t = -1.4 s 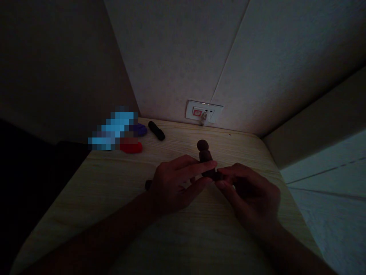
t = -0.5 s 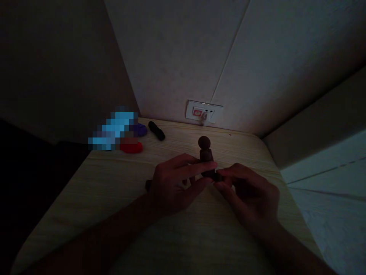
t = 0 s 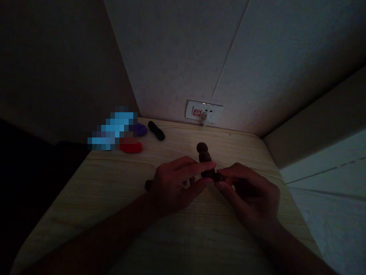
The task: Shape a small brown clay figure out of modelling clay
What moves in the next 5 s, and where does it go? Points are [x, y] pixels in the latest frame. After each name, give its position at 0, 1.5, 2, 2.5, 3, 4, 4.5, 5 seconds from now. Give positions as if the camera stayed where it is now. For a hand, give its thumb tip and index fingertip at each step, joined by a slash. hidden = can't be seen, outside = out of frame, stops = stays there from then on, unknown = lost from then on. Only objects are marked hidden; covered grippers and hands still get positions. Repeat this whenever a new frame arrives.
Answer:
brown clay figure: [206, 162] [207, 161] [206, 162] [207, 160] [209, 158] [214, 160] [215, 162] [222, 167]
left hand: [212, 181]/[216, 166] [211, 183]/[217, 169] [213, 184]/[217, 169] [212, 182]/[215, 167] [207, 177]/[208, 165] [208, 182]/[214, 170] [209, 183]/[214, 173] [212, 189]/[222, 182]
right hand: [217, 183]/[217, 176] [217, 183]/[216, 175] [215, 184]/[216, 176] [218, 184]/[219, 175] [215, 185]/[221, 172] [216, 190]/[221, 173] [230, 161]/[215, 162] [226, 172]/[215, 166]

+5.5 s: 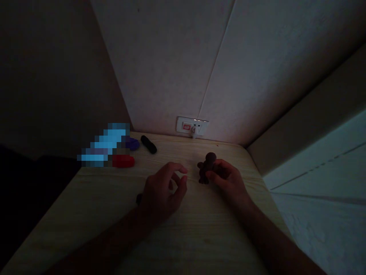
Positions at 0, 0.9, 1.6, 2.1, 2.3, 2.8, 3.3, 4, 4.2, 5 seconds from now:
brown clay figure: [206, 168] [199, 175] [193, 190] stops
black clay piece: [149, 144] [149, 144] [149, 144] [149, 144] [149, 144] [149, 144] [149, 144] [150, 146] [160, 144] [184, 191]
left hand: [183, 177]/[185, 174] [183, 178]/[185, 178] [183, 179]/[185, 174] [182, 180]/[185, 175] [183, 179]/[186, 174] [187, 174]/[188, 171] [173, 68]/[174, 70] [154, 148]/[155, 149] [160, 147]/[162, 148] [189, 195]/[193, 193]
right hand: [205, 173]/[209, 169] [198, 180]/[201, 174] [194, 192]/[198, 165] [195, 189]/[200, 164] [195, 189]/[200, 164] [202, 173]/[203, 164] [204, 165]/[202, 162] [207, 164]/[205, 164] [209, 164]/[207, 164] [187, 195]/[189, 188]

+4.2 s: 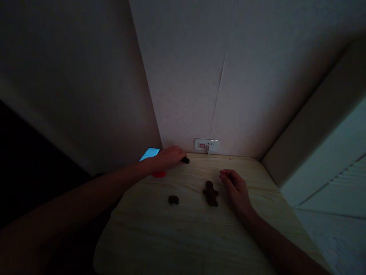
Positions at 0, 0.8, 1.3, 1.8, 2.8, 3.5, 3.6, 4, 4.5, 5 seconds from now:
black clay piece: [183, 159] [202, 191] [197, 177] [189, 183] [201, 185] [203, 191] [203, 192] [203, 187] [199, 186] [201, 189]
left hand: [183, 161]/[184, 162] [205, 193]/[209, 194] [198, 171]/[194, 187] [196, 170]/[198, 181] [201, 187]/[207, 179] [204, 191]/[206, 189] [203, 189]/[205, 190] [202, 188]/[199, 183] [197, 187]/[198, 193] [194, 188]/[200, 195]
right hand: [221, 174]/[221, 174] [204, 194]/[205, 190] [198, 174]/[199, 175] [197, 184]/[193, 179] [203, 194]/[200, 184] [203, 193]/[202, 192] [205, 191]/[203, 193] [207, 189]/[203, 187] [205, 191]/[207, 186] [201, 196]/[207, 184]

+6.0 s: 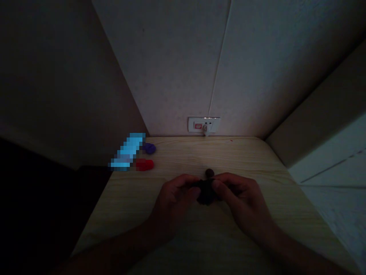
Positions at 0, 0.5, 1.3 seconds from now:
black clay piece: [205, 192] [204, 183] [201, 195]
left hand: [202, 187]/[203, 184] [201, 189]/[195, 174] [191, 179]/[200, 184]
right hand: [209, 182]/[208, 191] [203, 196]/[209, 175] [205, 194]/[201, 180]

